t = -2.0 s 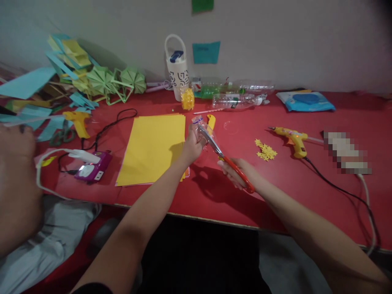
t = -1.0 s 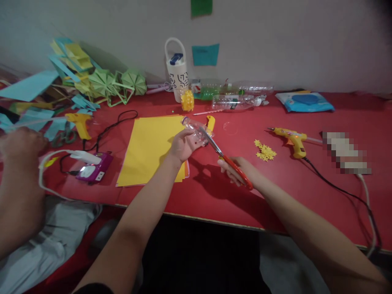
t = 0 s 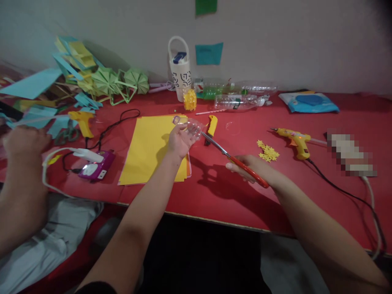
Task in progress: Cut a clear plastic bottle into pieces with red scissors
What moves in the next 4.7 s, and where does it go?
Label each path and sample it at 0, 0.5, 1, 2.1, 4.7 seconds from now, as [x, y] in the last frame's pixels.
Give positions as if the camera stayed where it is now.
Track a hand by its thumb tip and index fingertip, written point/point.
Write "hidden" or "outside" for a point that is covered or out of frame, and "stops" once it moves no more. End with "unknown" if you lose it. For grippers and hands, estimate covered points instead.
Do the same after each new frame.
red-handled scissors: [234, 160] [232, 161] [230, 163] [228, 162] [226, 162]
left hand: [186, 125]/[188, 124] [197, 125]/[193, 126] stops
right hand: [219, 167]/[239, 172] [218, 168]/[231, 173] [215, 170]/[231, 176] [213, 165]/[228, 175] [213, 163]/[225, 176]

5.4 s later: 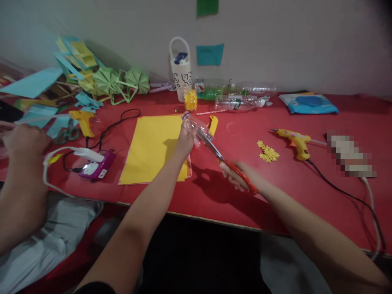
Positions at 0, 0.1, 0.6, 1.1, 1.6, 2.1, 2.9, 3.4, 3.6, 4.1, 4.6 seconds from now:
red-handled scissors: [226, 162] [226, 162] [226, 162] [228, 162] [227, 161] [228, 161] [229, 160] [228, 160] [228, 160] [229, 159] [239, 145]
clear plastic bottle top with purple ring: [197, 130] [199, 130] [198, 130] [201, 130] [201, 130] [202, 131] [204, 133] [204, 132] [204, 132] [203, 133] [212, 140]
left hand: [199, 123]/[194, 125] [202, 124]/[195, 125] [202, 123]/[195, 125] [201, 128]/[197, 126] [200, 130]/[198, 127] [204, 131]/[202, 126] [203, 134]/[203, 125] [205, 133]/[203, 125] [204, 134]/[203, 125] [206, 135]/[199, 120] [213, 138]/[210, 131]
right hand: [213, 164]/[226, 175] [214, 163]/[226, 175] [211, 165]/[228, 175] [215, 161]/[228, 174] [213, 162]/[229, 174] [214, 160]/[228, 173] [215, 159]/[227, 173] [212, 161]/[229, 172] [212, 161]/[230, 172] [215, 161]/[229, 174] [223, 150]/[236, 157]

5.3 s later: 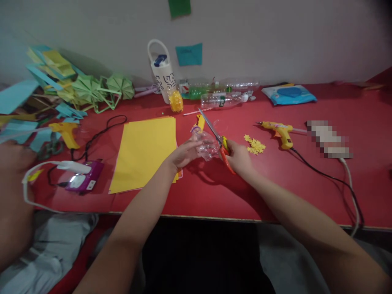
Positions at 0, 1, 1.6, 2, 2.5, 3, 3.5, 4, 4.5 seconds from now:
red-handled scissors: [219, 142] [216, 147] [216, 160] [212, 164] stops
clear plastic bottle top with purple ring: [205, 144] [202, 144] [170, 128] [175, 130] [176, 132] [175, 131] [174, 130] [177, 131] [177, 131]
left hand: [203, 141]/[208, 137] [206, 142]/[202, 139] [174, 121]/[169, 124] [183, 125]/[172, 126] [181, 126]/[173, 128] [181, 126]/[172, 126] [181, 123]/[169, 123] [184, 127]/[173, 126] [184, 125]/[173, 125]
right hand: [217, 151]/[229, 152] [210, 154]/[223, 156] [205, 168]/[222, 172] [200, 173]/[219, 176] [199, 173]/[216, 177] [199, 170]/[215, 176] [197, 170]/[215, 176] [199, 168]/[214, 176] [195, 168]/[214, 175]

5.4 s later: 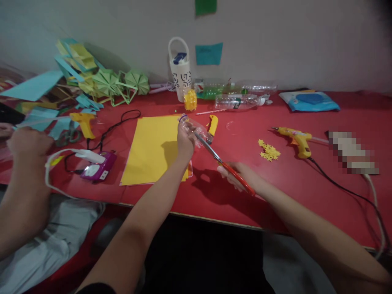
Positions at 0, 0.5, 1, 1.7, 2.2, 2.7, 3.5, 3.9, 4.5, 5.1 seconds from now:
red-handled scissors: [224, 164] [224, 164] [225, 164] [224, 164] [224, 162] [223, 162] [226, 162] [225, 161] [225, 161] [237, 141]
clear plastic bottle top with purple ring: [195, 130] [195, 130] [196, 130] [198, 131] [200, 131] [200, 131] [201, 131] [201, 131] [209, 137] [218, 144]
right hand: [210, 170]/[225, 178] [212, 167]/[228, 177] [211, 167]/[226, 177] [212, 164]/[227, 176] [213, 164]/[226, 176] [210, 166]/[227, 176] [211, 165]/[228, 175] [210, 166]/[229, 176] [213, 165]/[226, 176] [229, 152]/[240, 156]

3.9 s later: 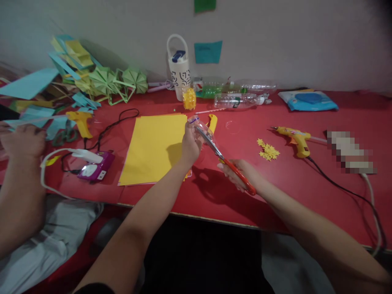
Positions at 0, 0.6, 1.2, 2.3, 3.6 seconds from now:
red-handled scissors: [225, 161] [225, 161] [237, 141] [237, 143] [227, 163]
clear plastic bottle top with purple ring: [200, 131] [208, 137] [217, 144] [217, 144] [184, 128]
right hand: [210, 166]/[228, 175] [213, 164]/[225, 176] [229, 152]/[240, 155] [229, 153]/[238, 155] [215, 171]/[229, 177]

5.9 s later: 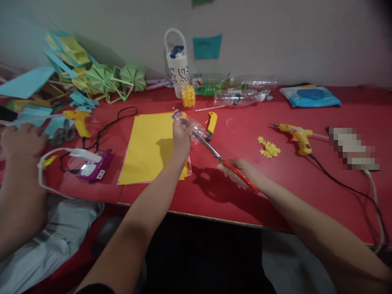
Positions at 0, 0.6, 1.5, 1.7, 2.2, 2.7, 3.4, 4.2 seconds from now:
right hand: [211, 168]/[228, 176] [210, 166]/[227, 175] [210, 165]/[227, 174] [211, 164]/[227, 173] [209, 165]/[228, 174] [212, 160]/[226, 172] stops

